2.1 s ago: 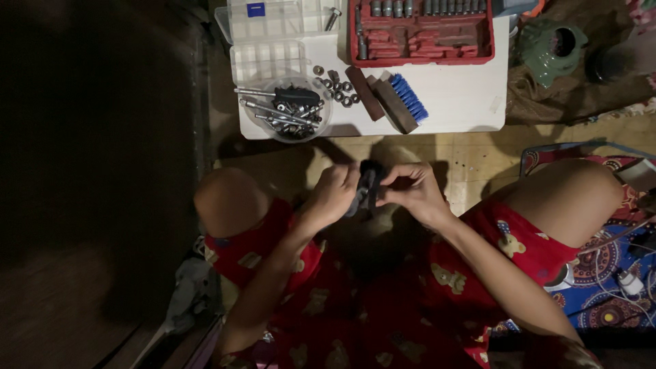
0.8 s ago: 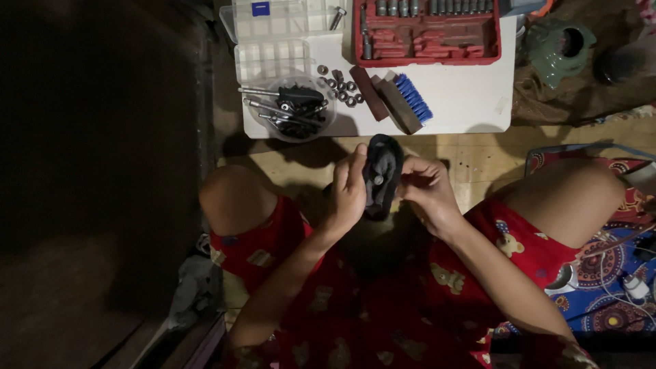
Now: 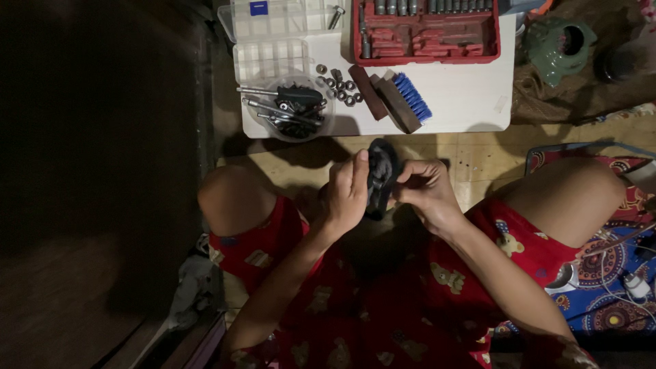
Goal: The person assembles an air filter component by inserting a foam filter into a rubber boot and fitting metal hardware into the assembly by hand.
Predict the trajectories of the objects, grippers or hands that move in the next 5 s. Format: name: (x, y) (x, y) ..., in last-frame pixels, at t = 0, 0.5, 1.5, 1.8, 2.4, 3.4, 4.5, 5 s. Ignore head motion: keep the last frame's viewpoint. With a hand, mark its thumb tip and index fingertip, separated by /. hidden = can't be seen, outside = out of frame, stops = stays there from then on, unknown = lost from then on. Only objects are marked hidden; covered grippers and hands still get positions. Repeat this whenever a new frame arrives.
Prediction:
grey and yellow cloth: (380, 178) (379, 192) (376, 155) (382, 171) (391, 174) stops
large hex bolt: (377, 183) (381, 190) (393, 168) hidden hidden hidden (421, 178) (407, 183)
left hand: (364, 154)/(365, 176) (368, 168)/(372, 167) (380, 171)/(376, 163) (381, 184)/(372, 167) (386, 188)/(379, 180) (383, 193)/(369, 149) (378, 193)/(380, 178) (382, 193)/(387, 188)
right hand: (393, 191)/(398, 188) (400, 185)/(402, 176) (388, 175)/(402, 164) (397, 183)/(391, 195) (396, 201)/(403, 181) (412, 188)/(408, 201) (440, 172)/(427, 202) (417, 186)/(409, 200)

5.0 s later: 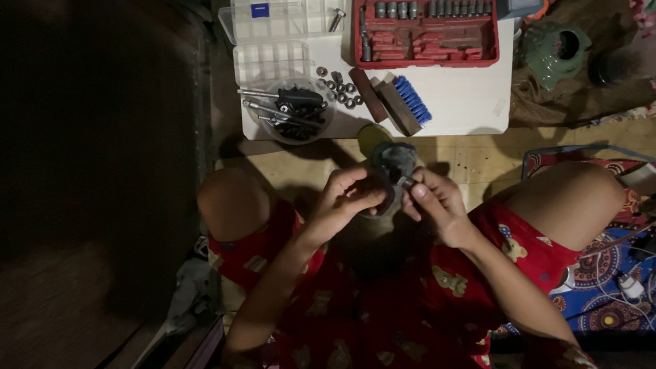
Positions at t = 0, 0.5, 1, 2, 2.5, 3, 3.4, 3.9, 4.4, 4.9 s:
large hex bolt: (407, 183) (397, 185) (394, 179) (395, 187) (390, 178) (393, 178) (389, 177) stops
left hand: (381, 194)/(387, 189) (382, 189)/(389, 188) (381, 185)/(388, 187) (382, 189)/(385, 190) (375, 182)/(385, 195) (378, 177)/(386, 179) (372, 182)/(384, 188) (373, 179)/(383, 186) stops
right hand: (417, 187)/(409, 201) (411, 186)/(413, 213) (395, 191)/(392, 207) (408, 193)/(394, 218) (403, 188)/(403, 210) (393, 190)/(399, 184) (389, 193)/(381, 205) (399, 187)/(388, 202) (386, 189)/(387, 199) (394, 186)/(384, 197)

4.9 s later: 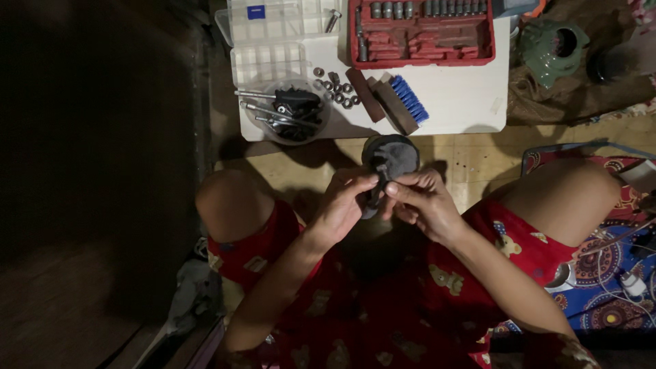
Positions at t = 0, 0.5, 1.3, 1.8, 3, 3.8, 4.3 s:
grey and yellow cloth: (390, 164) (391, 163) (381, 163) (400, 160) (408, 153) (399, 159) (404, 155)
large hex bolt: (383, 175) (386, 174) hidden hidden (410, 165) (408, 170) (401, 171)
left hand: (373, 174)/(379, 187) (374, 175)/(381, 180) (393, 185)/(383, 176) (441, 238)/(440, 206) (410, 176)/(400, 128) (400, 178)/(401, 159) (381, 167)/(391, 151)
right hand: (391, 185)/(382, 196) (383, 191)/(383, 189) (393, 169)/(379, 177) (404, 155)/(398, 165) (404, 179)/(408, 158) (406, 178)/(413, 159) (439, 169)/(438, 148)

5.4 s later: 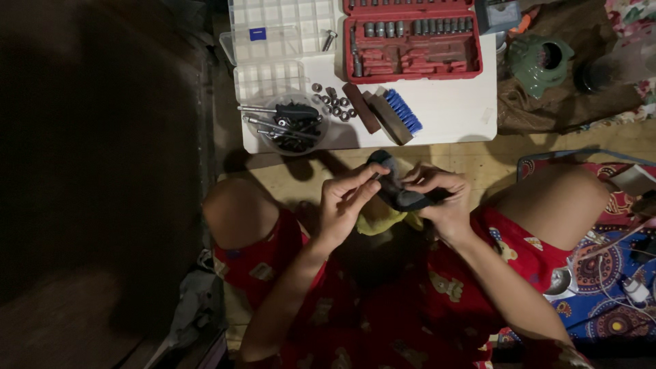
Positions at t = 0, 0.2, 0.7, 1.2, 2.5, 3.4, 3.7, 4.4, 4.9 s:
grey and yellow cloth: (396, 195) (395, 196) (380, 182) (343, 184) (367, 183) (366, 172) (351, 178) (350, 167) (353, 170)
large hex bolt: (379, 175) (380, 173) (365, 149) (351, 127) hidden (312, 35) stops
short small bolt: hidden hidden hidden hidden hidden (310, 119) (365, 146) (369, 170) (366, 169)
left hand: (377, 184)/(384, 171) (379, 180)/(387, 167) (366, 177)/(370, 168) (349, 175)/(345, 156) (371, 184)/(375, 171) (365, 181)/(371, 161) (350, 181)/(345, 158) (359, 180)/(354, 158) (359, 170)/(362, 159)
right hand: (403, 203)/(408, 192) (415, 202)/(421, 193) (397, 204)/(399, 165) (380, 154)/(357, 129) (322, 23)/(325, 18) (318, 117)/(310, 114) (375, 143)/(369, 141) (378, 174)/(380, 167) (374, 171)/(372, 163)

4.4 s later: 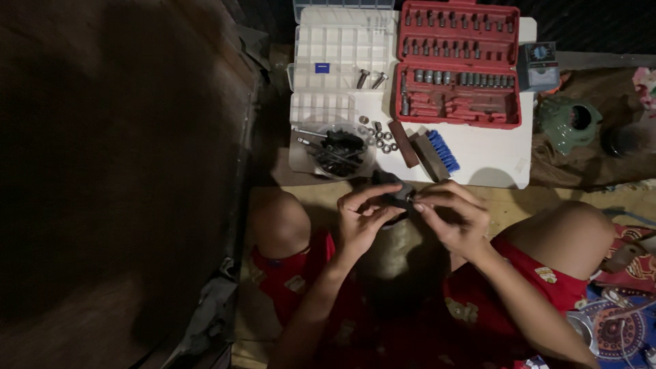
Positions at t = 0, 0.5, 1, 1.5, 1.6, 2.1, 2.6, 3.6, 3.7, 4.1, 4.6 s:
grey and yellow cloth: (392, 195) (393, 198) (395, 189) (393, 198) (396, 187) (398, 193) (367, 205) (400, 200) (400, 203) (403, 213) (406, 207)
short small bolt: (411, 200) (407, 199) (409, 195) (421, 193) (418, 187) (411, 196) (410, 205) (359, 132) (354, 125) (336, 98) (336, 98)
left hand: (399, 208)/(397, 187) (400, 199)/(402, 189) (400, 201)/(399, 190) (395, 201)/(392, 189) (394, 202)/(394, 185) (400, 203)/(401, 188) (361, 185)/(359, 176) (403, 202)/(405, 195) (403, 202)/(406, 195) (403, 206)/(409, 201) (405, 205)/(412, 201)
right hand: (419, 204)/(421, 198) (413, 201)/(413, 193) (417, 198)/(418, 193) (434, 188)/(432, 186) (431, 184)/(425, 183) (416, 195)/(418, 200) (412, 201)/(412, 201) (361, 103)/(350, 98) (355, 87)/(345, 83) (373, 146)/(368, 137) (363, 145)/(365, 144)

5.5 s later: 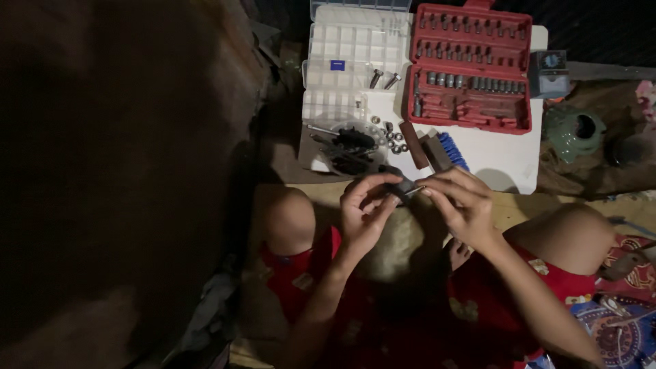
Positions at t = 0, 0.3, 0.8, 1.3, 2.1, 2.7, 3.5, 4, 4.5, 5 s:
grey and yellow cloth: (400, 187) (402, 203) (394, 220) (412, 213) (420, 212) (418, 213) (423, 218) (416, 213) (411, 198) (407, 208)
small metal nut: hidden hidden hidden hidden hidden hidden hidden (379, 145) (427, 195) (423, 205)
left hand: (395, 197)/(395, 180) (399, 203)/(407, 186) (402, 209)/(405, 198) (417, 212)/(418, 202) (427, 215)/(426, 203) (427, 214)/(428, 198) (429, 219)/(430, 211) (421, 210)/(423, 198) (409, 201)/(411, 187) (413, 207)/(413, 188)
right hand: (426, 188)/(422, 178) (427, 201)/(426, 193) (452, 214)/(442, 206) (392, 92)/(374, 81) (327, 107)/(331, 108) (329, 108)/(334, 109) (384, 153)/(387, 137) (390, 156)/(377, 134) (433, 198)/(436, 187) (427, 211)/(428, 199)

